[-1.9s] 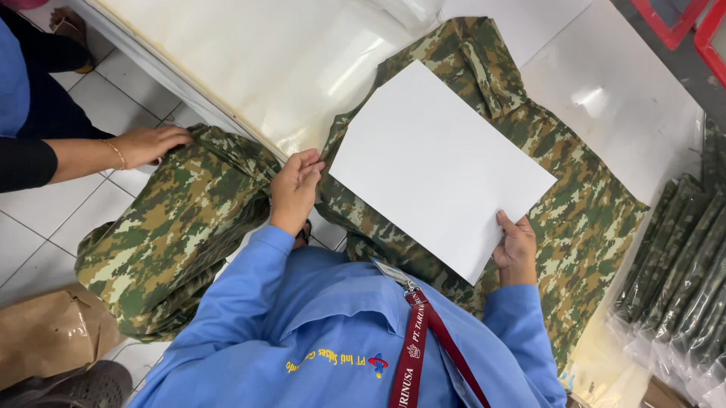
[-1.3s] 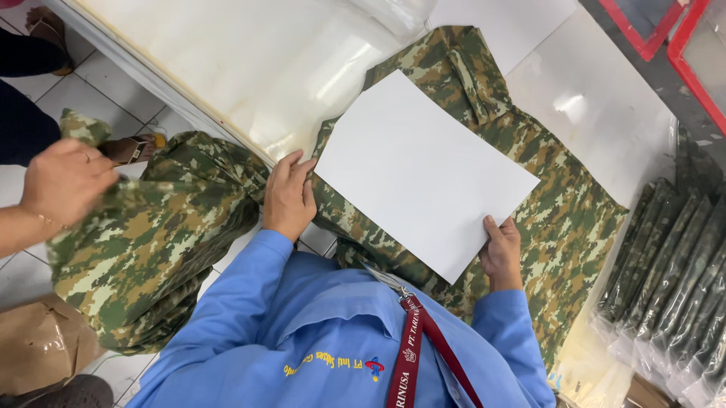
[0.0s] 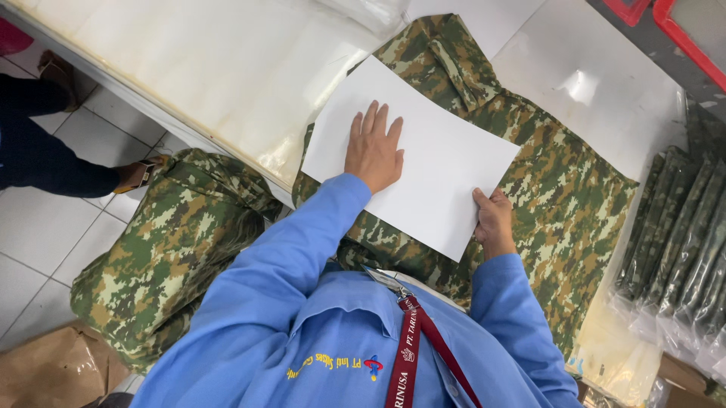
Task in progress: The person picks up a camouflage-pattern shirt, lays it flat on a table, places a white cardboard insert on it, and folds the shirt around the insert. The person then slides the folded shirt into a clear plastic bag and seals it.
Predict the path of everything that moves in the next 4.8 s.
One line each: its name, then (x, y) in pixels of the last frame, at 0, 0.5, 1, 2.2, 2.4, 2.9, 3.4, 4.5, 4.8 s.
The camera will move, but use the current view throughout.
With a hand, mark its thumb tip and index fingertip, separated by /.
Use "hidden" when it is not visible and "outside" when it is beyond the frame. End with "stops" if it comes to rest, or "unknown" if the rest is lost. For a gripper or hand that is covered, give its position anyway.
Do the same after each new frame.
camouflage shirt: (499, 193) (518, 196) (523, 185) (511, 102) (515, 131) (525, 166) (520, 195) (461, 187) (418, 174)
white cardboard insert: (411, 156) (381, 159) (377, 162) (366, 209) (356, 218) (347, 188) (343, 185) (395, 179) (416, 173)
left hand: (397, 152)/(397, 124) (401, 152)/(396, 123) (404, 149)/(397, 120) (402, 146)/(398, 106) (366, 138)/(380, 110) (396, 141)/(399, 147) (392, 143)/(391, 150) (377, 154)/(388, 145) (374, 154)/(379, 139)
right hand: (476, 187)/(479, 183) (536, 270)/(566, 269) (564, 256)/(588, 251) (436, 149)/(424, 150) (408, 170)/(405, 173) (612, 167)/(617, 145) (643, 267)/(638, 263) (503, 186)/(503, 179) (392, 205)/(410, 208)

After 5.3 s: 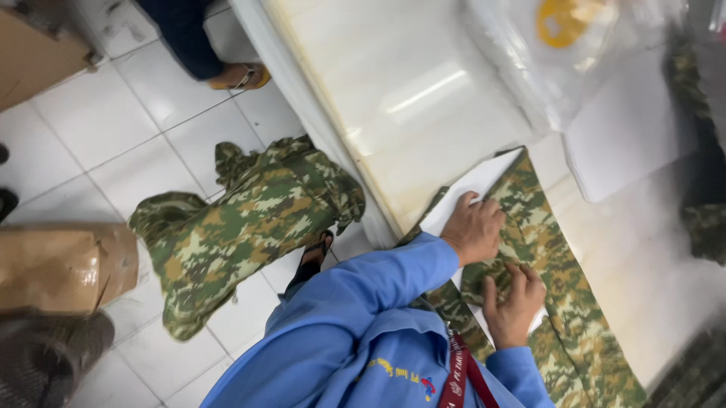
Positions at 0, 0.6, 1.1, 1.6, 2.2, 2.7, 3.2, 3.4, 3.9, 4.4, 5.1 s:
camouflage shirt: (544, 295) (555, 336) (538, 325) (521, 308) (565, 344) (562, 318) (544, 297) (549, 290) (573, 299) stops
white cardboard insert: (482, 244) (434, 208) (424, 146) stops
left hand: (500, 229)/(500, 219) (505, 263)/(507, 223) (427, 251)/(386, 215) (391, 286)/(376, 272) (499, 285)/(498, 285) (477, 276)/(488, 269) (486, 224)/(511, 180) (489, 222)/(528, 181) (498, 196)/(527, 168) (483, 188)/(483, 144) (484, 189)/(494, 163)
right hand: (485, 277)/(502, 267) (488, 346)/(505, 328) outside outside outside (631, 405)/(633, 404) (521, 222)/(532, 209) (556, 219)/(563, 214) (510, 203)/(516, 190) (500, 200)/(503, 196) (498, 203)/(499, 200)

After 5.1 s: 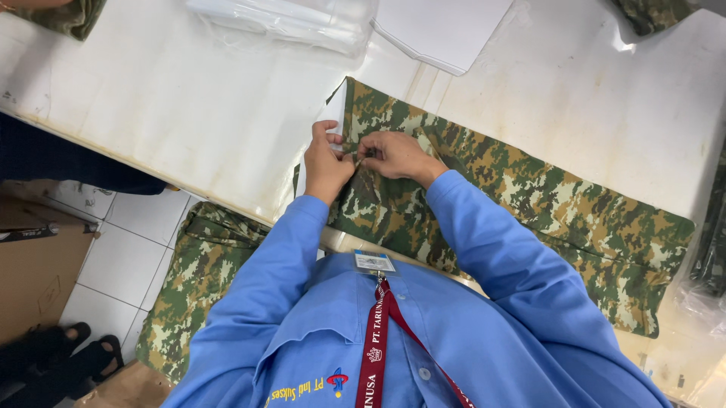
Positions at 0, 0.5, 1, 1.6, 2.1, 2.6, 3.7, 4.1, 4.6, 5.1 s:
camouflage shirt: (499, 198) (502, 197) (495, 187) (457, 194) (462, 179) (464, 171) (472, 186) (495, 193) (485, 216) (483, 211)
small clear plastic clip: hidden hidden hidden (432, 108) (341, 157) (339, 156) hidden hidden hidden (349, 159)
left hand: (345, 158)/(336, 129) (347, 158)/(349, 154) (341, 161)/(323, 131) (340, 164)/(308, 125) (336, 167)/(301, 124) (335, 169)/(300, 125) (337, 166)/(305, 124) (334, 163)/(305, 113) (402, 193)/(402, 152) (442, 211)/(453, 180)
right hand: (363, 162)/(364, 158) (360, 148)/(359, 146) (503, 64)/(502, 52) (427, 92)/(424, 86) (343, 149)/(341, 145) (338, 148)/(335, 152) (346, 148)/(337, 156) (356, 155)/(338, 157) (525, 261)/(553, 246) (659, 286)/(672, 291)

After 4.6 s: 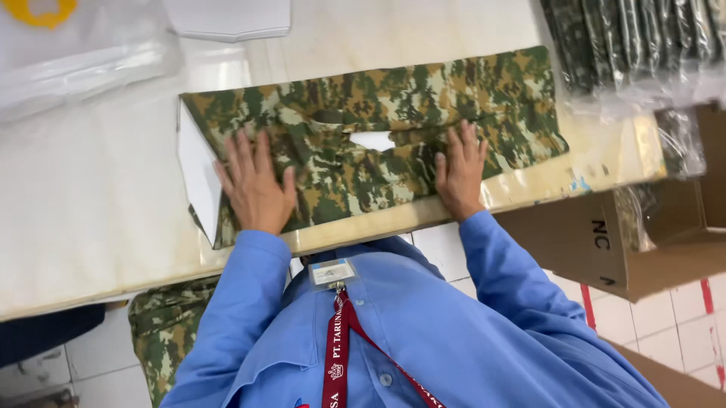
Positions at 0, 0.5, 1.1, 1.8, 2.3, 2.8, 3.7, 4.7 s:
camouflage shirt: (374, 142) (369, 142) (376, 148) (379, 138) (394, 122) (292, 134) (368, 142) (389, 109)
white cardboard insert: (198, 176) (198, 176) (198, 176) (198, 176) (198, 176) (226, 165) (272, 146) (411, 201)
left hand: (291, 166)/(263, 130) (335, 160)/(325, 127) (409, 155)/(390, 119) (394, 149)/(398, 145) (347, 156)/(342, 139) (139, 207)/(174, 187) (272, 172)/(242, 134) (353, 185)/(335, 159)
right hand: (434, 158)/(446, 132) (549, 113)/(560, 111) (551, 101)/(561, 105) (548, 104)/(565, 66) (478, 53)/outside (187, 188)/(159, 146) (398, 105)/(421, 73) (466, 104)/(467, 101)

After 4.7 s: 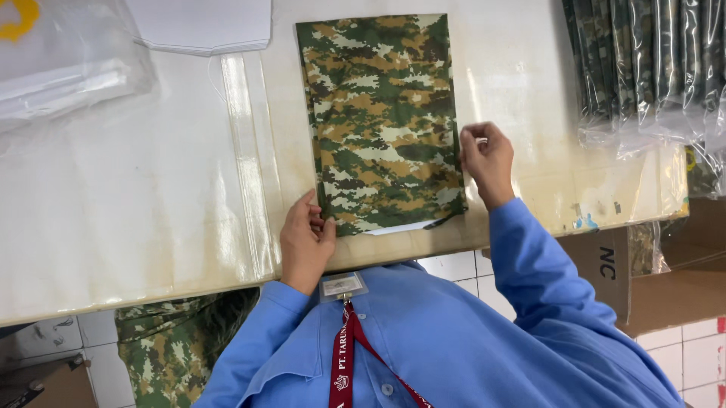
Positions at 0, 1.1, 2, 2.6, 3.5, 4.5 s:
clear plastic bag with yellow emblem: hidden hidden hidden hidden outside (142, 159)
clear plastic bag with yellow emblem: hidden hidden hidden hidden outside (128, 149)
left hand: (329, 219)/(312, 190) (334, 231)/(347, 219) (236, 224)/(238, 219) outside outside (192, 142)/(197, 151)
right hand: (464, 130)/(466, 126) (466, 208)/(464, 200) (200, 154)/(196, 110) (201, 149)/(192, 102) (203, 125)/(201, 106) (190, 179)/(207, 173)

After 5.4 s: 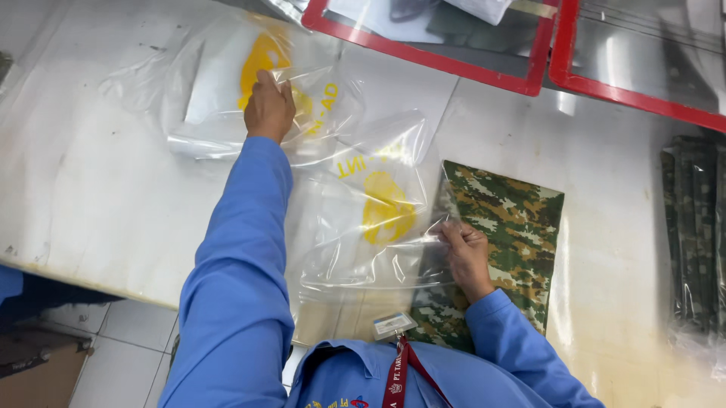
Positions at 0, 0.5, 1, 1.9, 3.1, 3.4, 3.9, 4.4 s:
clear plastic bag with yellow emblem: (374, 210) (429, 227) (450, 248) (475, 282) (472, 269) (478, 267) (476, 272) (474, 276)
clear plastic bag with yellow emblem: (267, 85) (281, 109) stops
left hand: (282, 83)/(265, 81) (412, 323)/(431, 269) (422, 339)/(426, 330) (495, 367)/(501, 339) (493, 311)/(484, 316) (508, 309)/(501, 308) (500, 309)/(491, 311) (538, 335)/(525, 335)
right hand: (443, 223)/(439, 228) (488, 237)/(481, 251) (502, 346)/(489, 344) (523, 309)/(529, 347) (514, 325)/(508, 336) (530, 324)/(524, 333) (512, 336)/(509, 354) (499, 355)/(500, 346)

